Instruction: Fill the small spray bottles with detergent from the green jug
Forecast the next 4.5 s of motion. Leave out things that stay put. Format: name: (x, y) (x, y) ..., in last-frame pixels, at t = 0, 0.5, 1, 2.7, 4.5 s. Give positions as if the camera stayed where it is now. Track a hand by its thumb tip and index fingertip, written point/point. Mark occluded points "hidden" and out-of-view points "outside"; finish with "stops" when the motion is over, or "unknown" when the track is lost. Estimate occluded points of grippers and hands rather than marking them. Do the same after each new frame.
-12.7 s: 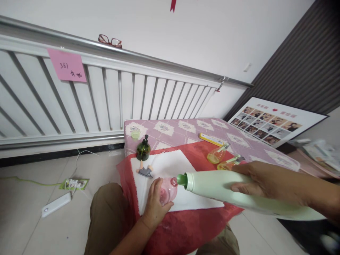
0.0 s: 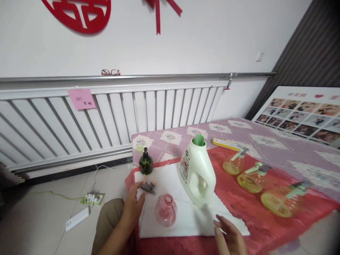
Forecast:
grey and peach spray head: (148, 187) (148, 188) (148, 191) (135, 172) (175, 187)
left hand: (143, 192)/(143, 183) (144, 192)/(148, 181) (142, 196)/(145, 190) (128, 180)/(131, 175) (178, 221)/(169, 190)

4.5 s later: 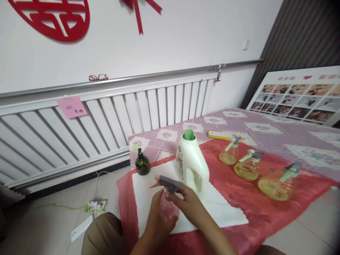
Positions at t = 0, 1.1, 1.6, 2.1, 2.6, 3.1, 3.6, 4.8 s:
pink translucent spray bottle: (169, 205) (176, 209) (174, 211) (174, 210) (174, 209) (173, 210) (173, 212) (172, 209)
grey and peach spray head: (166, 183) (172, 192) (174, 192) (171, 191) (171, 191) (174, 191) (174, 192) (172, 186)
left hand: (176, 217)/(166, 187) (187, 212)/(179, 200) (181, 218)/(176, 196) (180, 218)/(175, 195) (179, 218)/(172, 192) unknown
right hand: (168, 190)/(162, 182) (174, 202)/(169, 195) (173, 198)/(164, 186) (171, 198)/(162, 189) (169, 199)/(162, 187) (169, 198)/(169, 193) (172, 201)/(168, 191) (171, 194)/(165, 178)

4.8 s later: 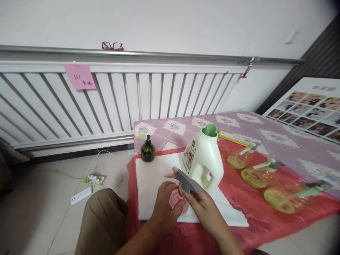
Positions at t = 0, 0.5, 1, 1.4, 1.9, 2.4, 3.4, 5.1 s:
grey and peach spray head: (185, 181) (183, 183) (184, 186) (185, 186) (184, 186) (184, 188) (186, 189) (179, 196)
left hand: (178, 201)/(180, 188) (178, 202)/(180, 188) (179, 201)/(180, 187) (178, 201)/(178, 187) (181, 197)/(179, 188) (183, 197)/(185, 193) (181, 195)/(183, 186) (178, 197)/(173, 187)
right hand: (183, 189)/(178, 172) (181, 192)/(175, 176) (181, 193)/(174, 178) (182, 193)/(175, 177) (179, 193)/(184, 193) (179, 192)/(183, 189) (184, 192)/(180, 189) (180, 201)/(182, 190)

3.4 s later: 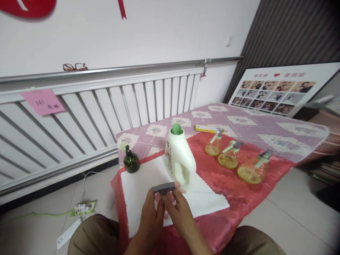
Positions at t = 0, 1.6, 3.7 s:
grey and peach spray head: (166, 188) (163, 198) hidden
right hand: (163, 192)/(160, 191) (161, 203)/(163, 190) unknown

